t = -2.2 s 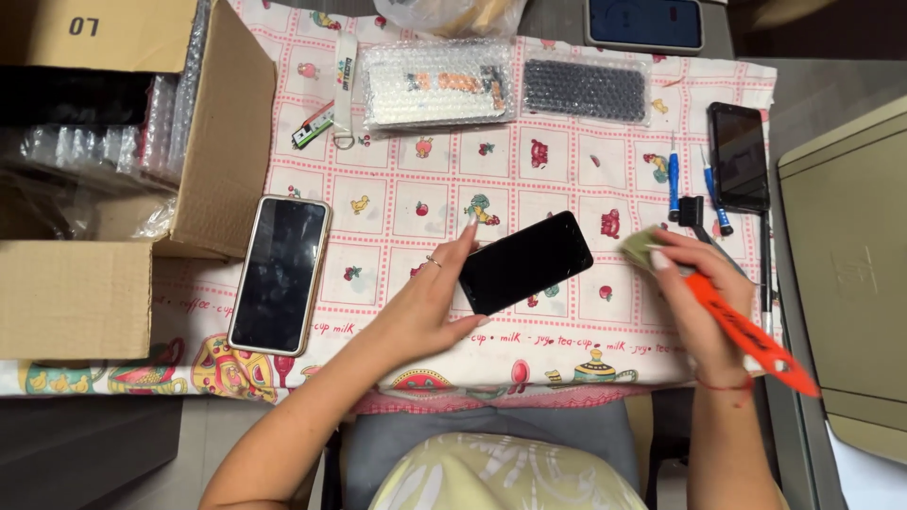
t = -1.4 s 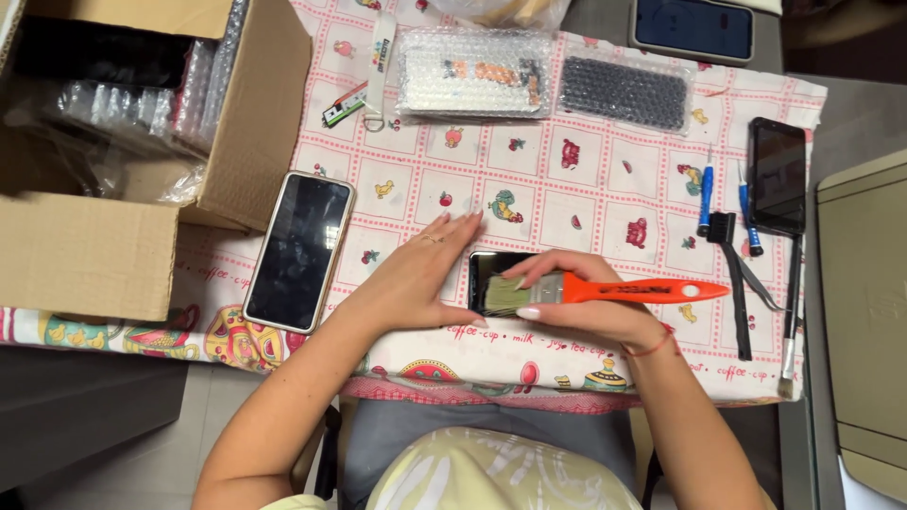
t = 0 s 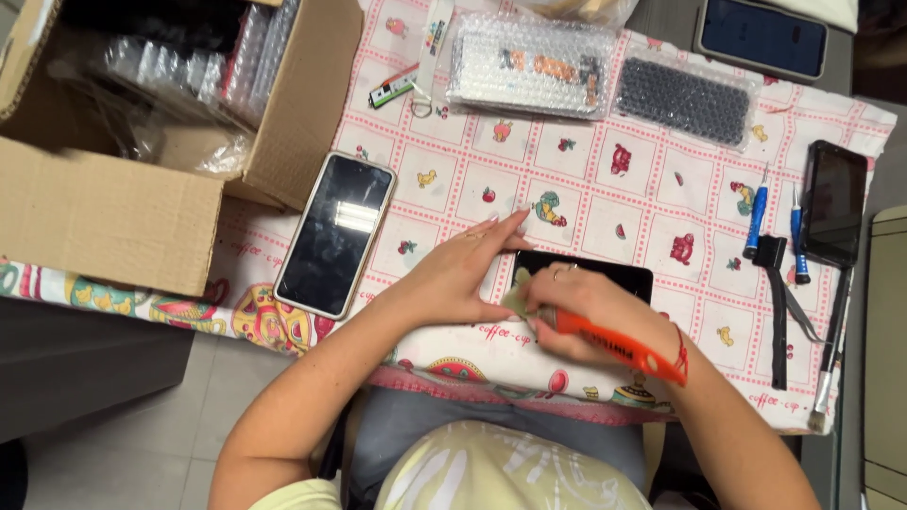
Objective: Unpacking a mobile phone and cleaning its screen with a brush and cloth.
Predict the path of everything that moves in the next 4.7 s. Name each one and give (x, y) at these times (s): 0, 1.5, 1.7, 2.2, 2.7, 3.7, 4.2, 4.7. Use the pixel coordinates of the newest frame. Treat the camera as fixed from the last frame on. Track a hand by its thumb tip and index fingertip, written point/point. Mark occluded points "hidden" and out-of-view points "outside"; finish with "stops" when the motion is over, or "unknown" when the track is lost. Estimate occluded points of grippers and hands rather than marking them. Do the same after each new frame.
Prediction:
black smartphone without a case: (581, 278) (570, 292) (581, 281) (586, 289) stops
wide paintbrush with orange handle: (595, 334) (651, 292) (647, 338) (734, 317) (748, 338) (594, 342) (588, 343) (694, 338)
left hand: (510, 320)/(523, 213) (514, 319)/(527, 215) (515, 320)/(526, 217) (517, 320)/(528, 221) (516, 317)/(532, 223) (512, 317)/(529, 228) stops
right hand: (527, 326)/(528, 314) (576, 286)/(577, 270) (568, 338)/(569, 324) (643, 302)/(644, 286) (660, 318)/(660, 303) (541, 305)/(542, 287) (552, 304)/(556, 285) (656, 294)/(663, 280)

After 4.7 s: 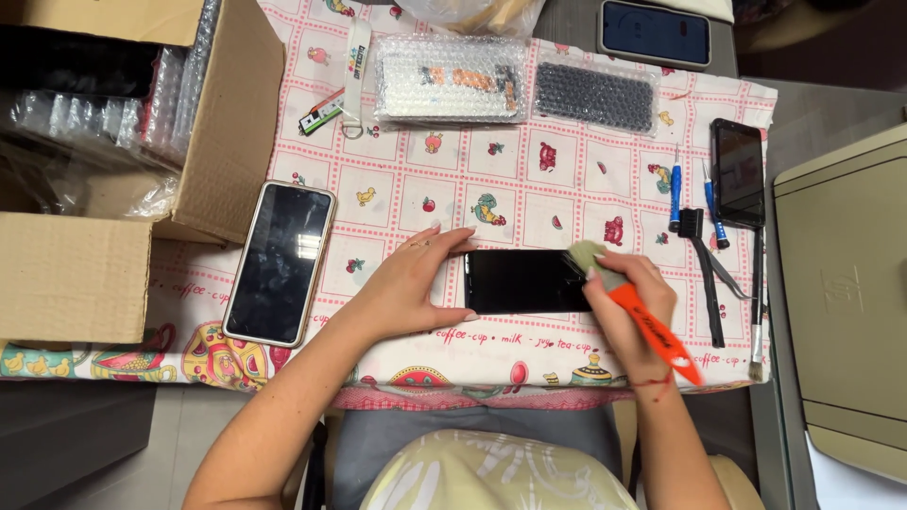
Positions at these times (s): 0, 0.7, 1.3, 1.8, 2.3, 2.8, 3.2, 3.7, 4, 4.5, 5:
black smartphone without a case: (529, 280) (533, 276) (531, 278) (531, 281) (531, 281) (530, 270) (530, 254) (535, 267) (536, 278) (530, 283) (521, 285)
wide paintbrush with orange handle: (635, 312) (559, 335) (537, 361) (663, 364) (684, 333) (666, 299) (660, 278) (662, 278) (660, 286) (665, 302) (578, 321)
left hand: (469, 319)/(470, 233) (465, 319)/(473, 236) (473, 319)/(471, 235) (472, 320)/(468, 235) (469, 315)/(481, 249) (463, 301)/(480, 249) (454, 269)/(470, 238) (458, 275)/(478, 263) (480, 320)/(482, 295) (485, 333)/(495, 258) (484, 339)/(486, 256)
right hand: (596, 277)/(600, 263) (511, 308)/(508, 293) (498, 323)/(498, 311) (604, 330)/(602, 317) (626, 278)/(628, 268) (636, 254)/(637, 249) (648, 241)/(645, 240) (647, 239)/(652, 245) (647, 248)/(649, 254) (622, 255)/(629, 264) (545, 278)/(547, 279)

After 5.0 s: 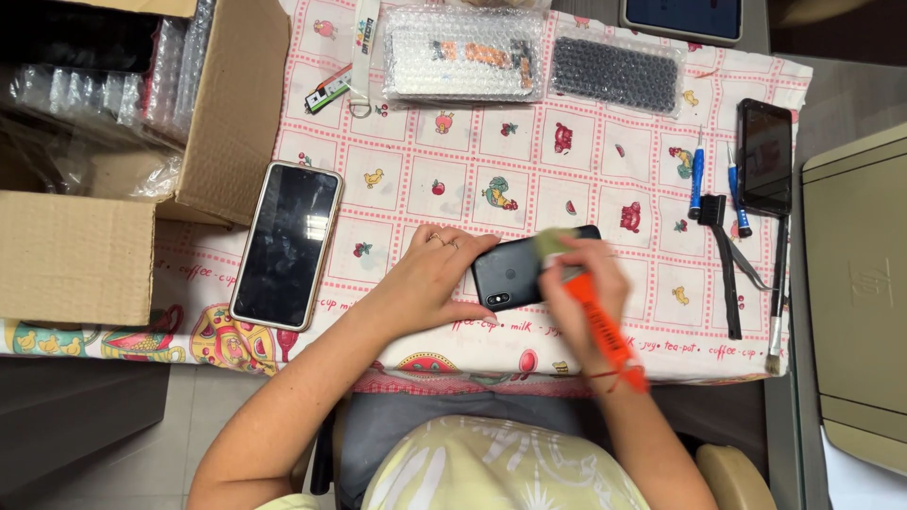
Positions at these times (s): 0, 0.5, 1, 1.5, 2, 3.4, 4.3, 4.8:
black smartphone without a case: (533, 269) (539, 267) (544, 267) (546, 260) (541, 252) (548, 247) (548, 234) (545, 227)
wide paintbrush with orange handle: (591, 307) (647, 322) (624, 354) (720, 339) (637, 345) (599, 343) (681, 279) (681, 279)
long thin black paintbrush: (779, 269) (779, 269) (779, 269) (779, 269) (779, 269) (779, 269) (782, 268) (847, 287)
left hand: (493, 323)/(498, 239) (492, 318)/(496, 239) (497, 315)/(500, 253) (496, 296)/(491, 264) (493, 283)/(488, 256) (488, 283)/(491, 257) (479, 260)/(500, 234) (482, 259)/(490, 230)
right hand: (558, 262)/(560, 264) (603, 282)/(610, 283) (577, 313)/(583, 313) (663, 271)/(670, 279) (610, 282)/(624, 295) (566, 289)/(579, 292) (768, 322)/(789, 308) (752, 290)/(768, 287)

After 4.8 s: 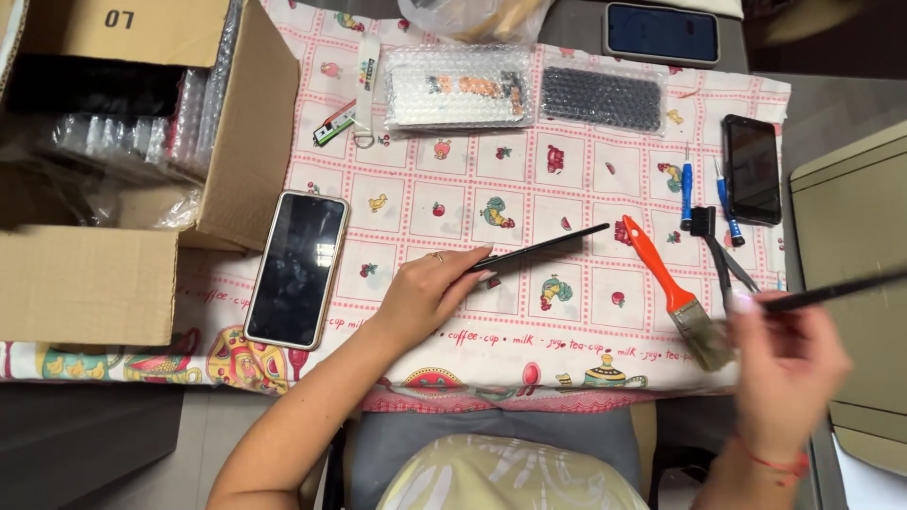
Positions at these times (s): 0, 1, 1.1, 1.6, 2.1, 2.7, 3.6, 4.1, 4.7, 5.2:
black smartphone without a case: (539, 246) (541, 249) (542, 249) (539, 247) (538, 247) (536, 247) (525, 241) (535, 246) (553, 232) (586, 225)
long thin black paintbrush: (829, 293) (630, 357) (659, 348) (612, 375) (634, 363) (627, 370) (662, 351) (690, 332) (670, 343) (716, 324)
left hand: (481, 279)/(487, 251) (480, 275)/(489, 255) (479, 276)/(489, 257) (478, 277)/(487, 256) (477, 277)/(487, 260) (477, 275)/(487, 258) (469, 269)/(475, 250) (491, 283)/(500, 258) (544, 247)/(553, 218) (559, 245)/(588, 212)
right hand: (743, 301)/(758, 297) (514, 283)/(521, 284) (535, 275)/(543, 281) (545, 284)/(554, 287) (570, 271)/(582, 275) (565, 271)/(572, 274) (584, 278)/(592, 277) (621, 241)/(626, 244) (570, 259)/(579, 261) (636, 243)/(650, 251)

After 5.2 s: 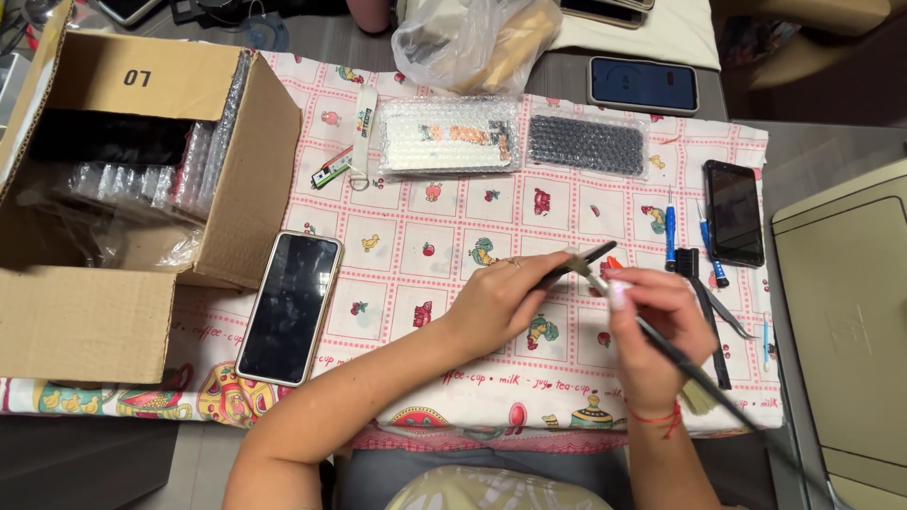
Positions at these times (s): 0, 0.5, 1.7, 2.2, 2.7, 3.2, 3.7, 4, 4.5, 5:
black smartphone without a case: (567, 268) (533, 268) (531, 274) (532, 274) (533, 274) (492, 275) (489, 281) (488, 287) (492, 277) (490, 272)
long thin black paintbrush: (687, 370) (674, 375) (659, 408) (680, 406) (744, 343) (724, 258) (697, 319) (671, 336) (585, 394) (521, 442)
left hand: (541, 287)/(568, 256) (509, 278)/(540, 250) (501, 298)/(544, 267) (510, 293)/(546, 265) (512, 279)/(545, 252) (487, 229)/(500, 227) (500, 235)/(511, 225) (503, 233)/(517, 223) (497, 241)/(514, 230) (495, 228)/(509, 227)
right hand: (612, 288)/(625, 295) (587, 273)/(599, 273) (550, 333)/(559, 329) (563, 320)/(571, 323) (631, 262)/(634, 260) (597, 215)/(601, 209) (558, 240)/(563, 238) (567, 245)/(570, 243) (510, 295)/(510, 299) (475, 374)/(463, 364)

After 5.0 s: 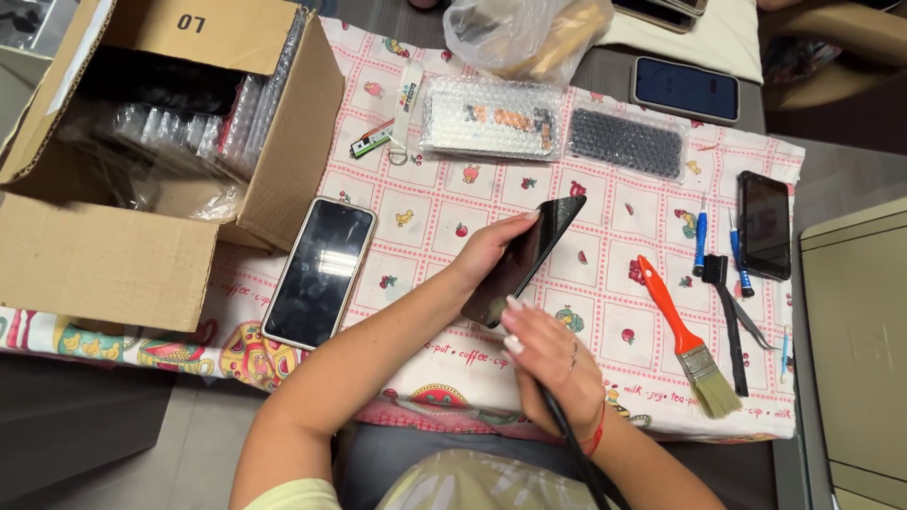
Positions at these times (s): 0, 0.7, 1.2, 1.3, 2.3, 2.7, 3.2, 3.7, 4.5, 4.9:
black smartphone without a case: (523, 261) (522, 262) (517, 247) (518, 245) (530, 277) (530, 288) (531, 286) (521, 263) (527, 274) (527, 273)
long thin black paintbrush: (564, 425) (618, 372) (589, 405) (591, 406) (749, 247) (710, 209) (770, 225) (650, 404) (747, 277) (695, 400)
left hand: (534, 217)/(547, 217) (531, 217)/(543, 215) (523, 204)/(533, 204) (524, 203)/(534, 203) (538, 221)/(553, 226) (550, 227)/(566, 235) (543, 224)/(563, 214) (525, 207)/(544, 202) (532, 223)/(549, 215) (531, 222)/(547, 214)
right hand: (518, 355)/(511, 344) (567, 259)/(565, 254) (520, 332)/(524, 328) (522, 331)/(525, 328) (617, 202)/(618, 207) (604, 200)/(610, 202) (657, 219)/(664, 220) (532, 333)/(533, 341) (624, 222)/(635, 229) (551, 313)/(561, 323)

